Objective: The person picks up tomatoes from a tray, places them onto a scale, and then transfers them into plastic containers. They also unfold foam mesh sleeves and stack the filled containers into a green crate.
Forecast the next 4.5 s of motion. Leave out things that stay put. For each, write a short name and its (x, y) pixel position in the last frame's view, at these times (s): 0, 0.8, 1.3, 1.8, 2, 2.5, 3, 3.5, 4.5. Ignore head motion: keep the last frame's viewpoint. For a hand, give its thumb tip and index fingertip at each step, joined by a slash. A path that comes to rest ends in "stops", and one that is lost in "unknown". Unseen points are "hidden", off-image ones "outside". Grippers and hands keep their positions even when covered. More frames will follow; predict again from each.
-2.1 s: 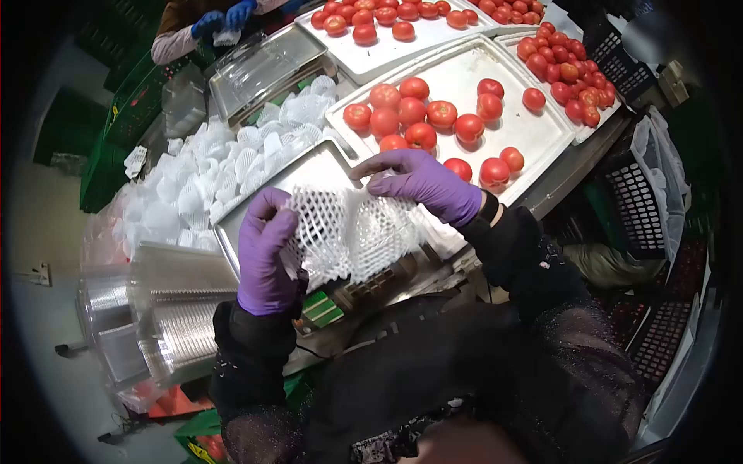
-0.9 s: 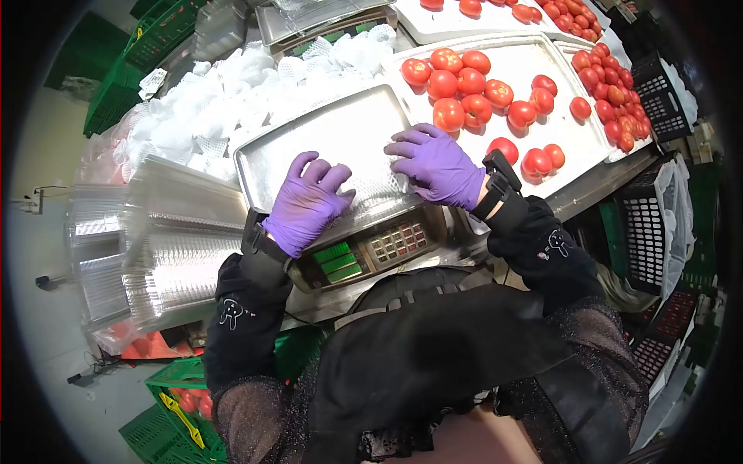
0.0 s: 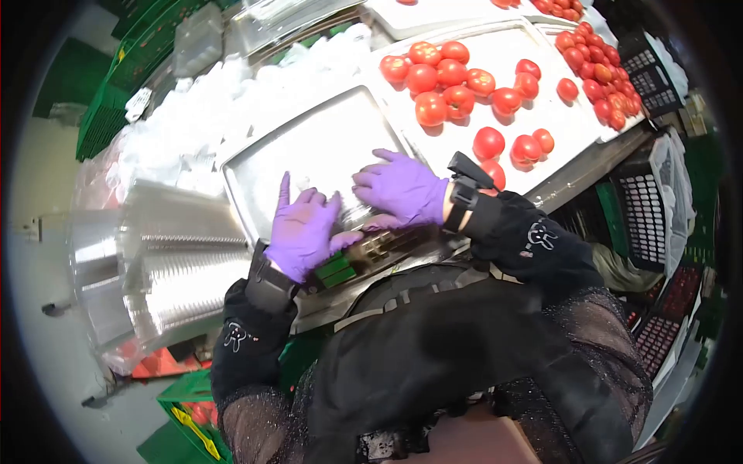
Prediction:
white foam mesh sleeve: (346, 203) (353, 177) stops
red tomato: (395, 68) (395, 68) (400, 127) (406, 209) (407, 211) (437, 214) (446, 218) (460, 214) (444, 241)
red tomato: (457, 101) (457, 101) (457, 101) (457, 101) (457, 101) (457, 101) (457, 101) (452, 99) (433, 179)
left hand: (358, 239)/(330, 199) (445, 225)/(439, 201) (476, 206)/(469, 168) (496, 180)/(440, 144) (491, 169)/(442, 150) (488, 159)/(477, 155) (484, 170)/(474, 166) (485, 170)/(481, 169) (448, 181)/(453, 176)
right hand: (370, 228)/(363, 190) (455, 74)/(450, 68) (383, 73)/(381, 71) (504, 121)/(490, 102) (562, 106)/(559, 92) (550, 134)/(547, 115) (502, 148)/(496, 123) (466, 109)/(462, 92) (458, 65)/(457, 61)

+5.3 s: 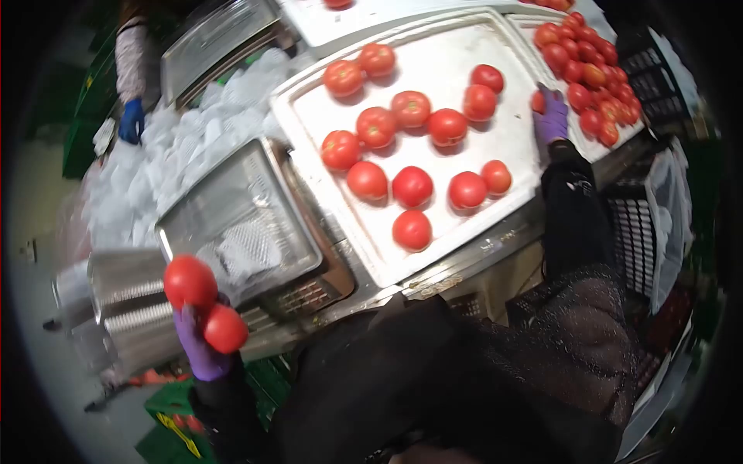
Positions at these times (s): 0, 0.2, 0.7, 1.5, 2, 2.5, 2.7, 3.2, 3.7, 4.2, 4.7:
red tomato: (223, 328) (229, 301) (249, 233) (245, 221) stops
red tomato: (190, 283) (174, 267) (195, 260) (224, 250) stops
red tomato: (540, 102) (544, 94) (478, 148) (481, 156) stops
red tomato: (467, 190) (467, 190) (467, 190) (467, 190) (458, 194) (455, 204) stops
red tomato: (410, 109) (410, 109) (410, 109) (410, 109) (410, 109) (410, 109) (410, 109) (410, 109) (411, 104) (390, 123) (413, 108)
left hand: (185, 304)/(189, 279) (190, 290)/(151, 244) (248, 248)/(232, 209) (233, 241)/(230, 200) stops
right hand: (536, 107)/(541, 83) (548, 87)/(549, 82) (490, 145)/(471, 122) (479, 161)/(489, 139) (455, 214)/(464, 183) (452, 223)/(463, 190) (479, 171)/(487, 142) (424, 153)/(437, 130) (363, 138)/(365, 108) (378, 148)/(378, 102) (402, 248)/(412, 214)

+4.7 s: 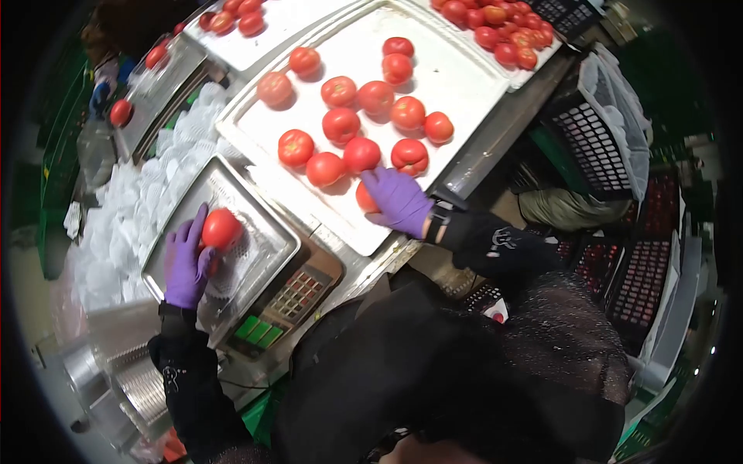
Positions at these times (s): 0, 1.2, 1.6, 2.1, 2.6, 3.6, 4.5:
red tomato: (407, 113) (438, 77) (443, 67) (397, 37) hidden hidden hidden
red tomato: (398, 48) (398, 48) (398, 48) (397, 49) (396, 50) (427, 60) (421, 84)
left hand: (215, 247)/(203, 206) (222, 245)/(200, 208) (222, 244)/(198, 212) (222, 243)/(198, 211) (215, 251)/(193, 215) stops
right hand: (371, 212)/(367, 176) (440, 72)/(432, 61) (440, 72)/(438, 49) (402, 35)/(392, 25) (393, 52)/(394, 43) (431, 67)/(419, 48) (523, 56)/(534, 51)

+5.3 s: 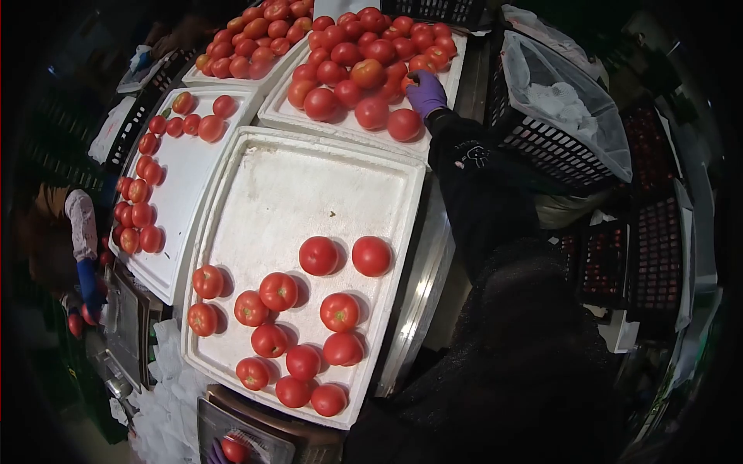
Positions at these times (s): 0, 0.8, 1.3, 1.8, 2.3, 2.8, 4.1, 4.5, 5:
orange-red tomato: hidden hidden hidden (342, 46) (222, 186) hidden hidden hidden hidden
red tomato: hidden hidden hidden hidden hidden hidden (174, 353) outside outside

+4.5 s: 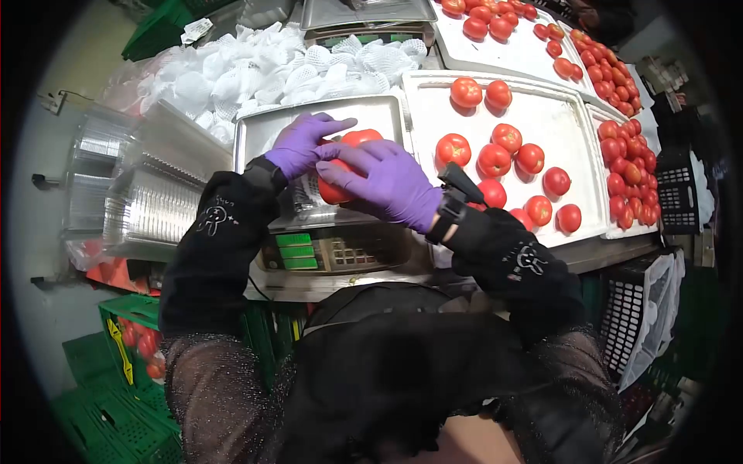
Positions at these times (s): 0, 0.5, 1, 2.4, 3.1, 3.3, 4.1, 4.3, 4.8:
clear plastic clamshell container: (331, 186) (331, 186) (346, 181) (143, 359) hidden hidden hidden hidden hidden
clear plastic clamshell container: hidden hidden hidden (107, 165) (330, 177) (338, 165) stops
white foam mesh sleeve: hidden hidden hidden hidden hidden hidden (363, 23) (289, 110) (315, 237)
left hand: (346, 147)/(353, 125) (266, 116)/(285, 113) (302, 211)/(306, 194) (130, 356)/(112, 344) (273, 351)/(249, 183) (324, 335)/(317, 176) (225, 110)/(228, 86) (304, 148)/(303, 128) (319, 261)/(311, 249)
right hand: (347, 195)/(324, 170) (433, 158)/(420, 155) (394, 186)/(391, 182) (88, 216)/(83, 206) (367, 232)/(366, 196) (401, 101)/(402, 84) (373, 29)/(374, 14) (312, 159)/(280, 102) (329, 259)/(326, 240)

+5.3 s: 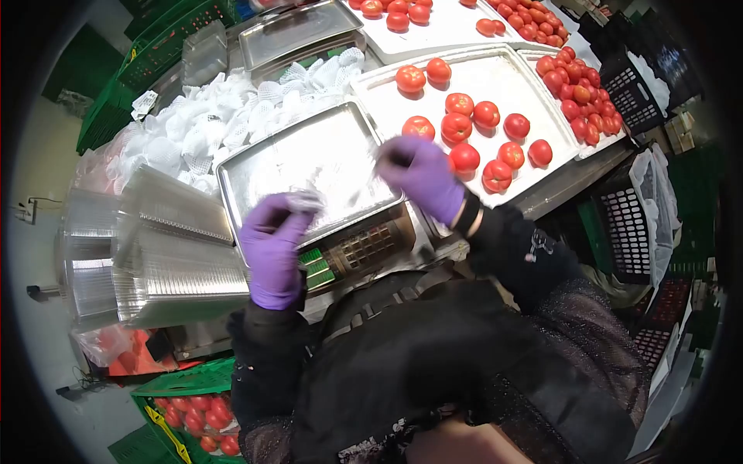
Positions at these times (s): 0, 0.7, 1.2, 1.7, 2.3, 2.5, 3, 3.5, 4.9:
white foam mesh sleeve: (342, 188) (325, 182) (348, 184) (334, 194) stops
large red tomato: hidden hidden hidden (552, 81) (531, 59) (481, 114) (353, 182) (304, 191) (306, 196)
red tomato: (410, 79) (410, 79) (410, 79) (410, 79) (410, 79) (410, 79) (398, 92) (376, 120) (342, 181)
left hand: (309, 204)/(306, 194) (301, 219)/(308, 216) (333, 193)/(336, 197) (390, 177)/(397, 169) (489, 138)/(452, 130) (461, 106)/(463, 122) (335, 181)/(324, 167) (315, 215)/(300, 159) (308, 195)/(298, 170)
right hand: (378, 166)/(376, 159) (350, 212)/(369, 200) (502, 111)/(499, 91) (548, 79)/(558, 68) (538, 58)/(531, 49) (507, 112)/(489, 91) (401, 82)/(394, 79) (382, 145)/(359, 100) (355, 195)/(345, 154)

